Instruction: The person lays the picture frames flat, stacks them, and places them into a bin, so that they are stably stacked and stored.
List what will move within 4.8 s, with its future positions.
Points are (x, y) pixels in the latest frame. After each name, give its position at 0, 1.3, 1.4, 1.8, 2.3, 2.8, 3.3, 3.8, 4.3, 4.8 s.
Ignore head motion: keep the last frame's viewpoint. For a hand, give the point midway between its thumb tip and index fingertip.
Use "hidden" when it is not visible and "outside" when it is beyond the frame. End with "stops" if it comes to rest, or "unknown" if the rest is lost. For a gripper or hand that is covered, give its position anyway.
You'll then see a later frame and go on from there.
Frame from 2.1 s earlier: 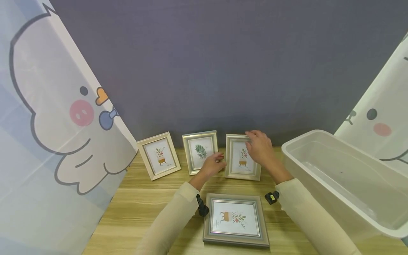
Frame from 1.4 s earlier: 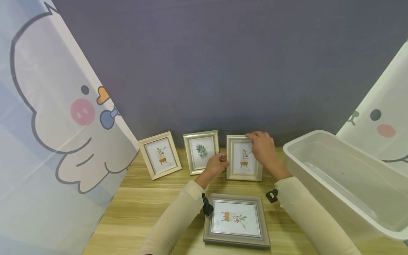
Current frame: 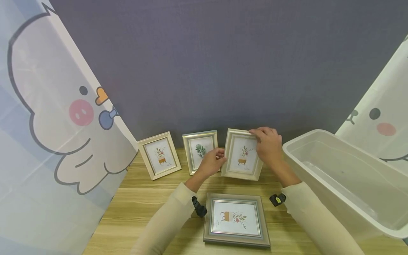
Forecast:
cream picture frame with potted plant print: (243, 155) (239, 160) (238, 162) (235, 167) (235, 168) stops
left hand: (227, 156) (227, 151) (227, 152) (227, 156) (228, 157) (220, 157) (210, 154) stops
right hand: (257, 134) (267, 155) (266, 158) (262, 172) (261, 174) (263, 174) stops

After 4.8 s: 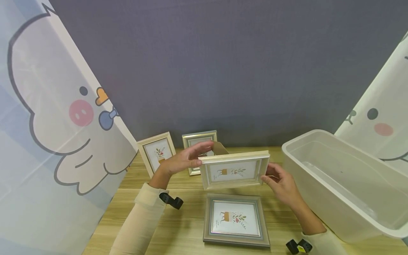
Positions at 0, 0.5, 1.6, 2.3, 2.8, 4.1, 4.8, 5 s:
cream picture frame with potted plant print: (234, 171) (235, 171) (237, 169) (237, 169) (233, 178) (235, 212) (237, 216) (238, 216)
left hand: (207, 152) (208, 152) (209, 152) (209, 154) (205, 156) (210, 189) (212, 193) (212, 193)
right hand: (264, 174) (264, 174) (267, 174) (268, 176) (263, 183) (264, 205) (265, 209) (265, 209)

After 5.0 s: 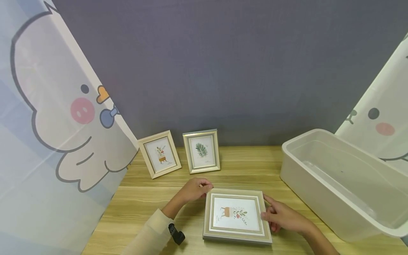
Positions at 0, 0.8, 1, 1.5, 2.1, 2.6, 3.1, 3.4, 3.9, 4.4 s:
left hand: (212, 192) (210, 190) (207, 184) (194, 172) (187, 163) (186, 156) stops
right hand: (265, 208) (263, 205) (262, 196) (250, 181) (230, 162) (215, 150) (204, 136) (199, 135) (200, 134) (204, 135)

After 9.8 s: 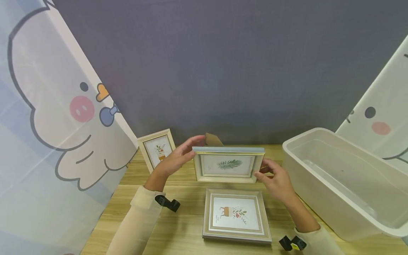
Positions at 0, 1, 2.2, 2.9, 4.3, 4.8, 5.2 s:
silver-gold picture frame with green leaf print: (228, 164) (229, 164) (230, 163) (230, 168) (233, 187) (235, 196) (238, 203)
left hand: (199, 145) (199, 144) (200, 144) (200, 146) (208, 168) (209, 176) (210, 185)
right hand: (257, 172) (257, 173) (258, 172) (259, 172) (260, 185) (261, 192) (262, 199)

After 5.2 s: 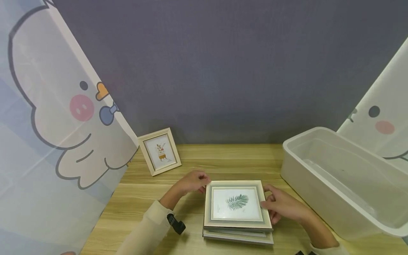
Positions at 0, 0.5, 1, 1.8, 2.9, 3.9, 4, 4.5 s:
left hand: (210, 185) (211, 188) (211, 189) (211, 189) (172, 166) (126, 165) (127, 166) (141, 160)
right hand: (262, 199) (264, 202) (264, 203) (263, 199) (250, 167) (198, 143) (192, 142) (173, 139)

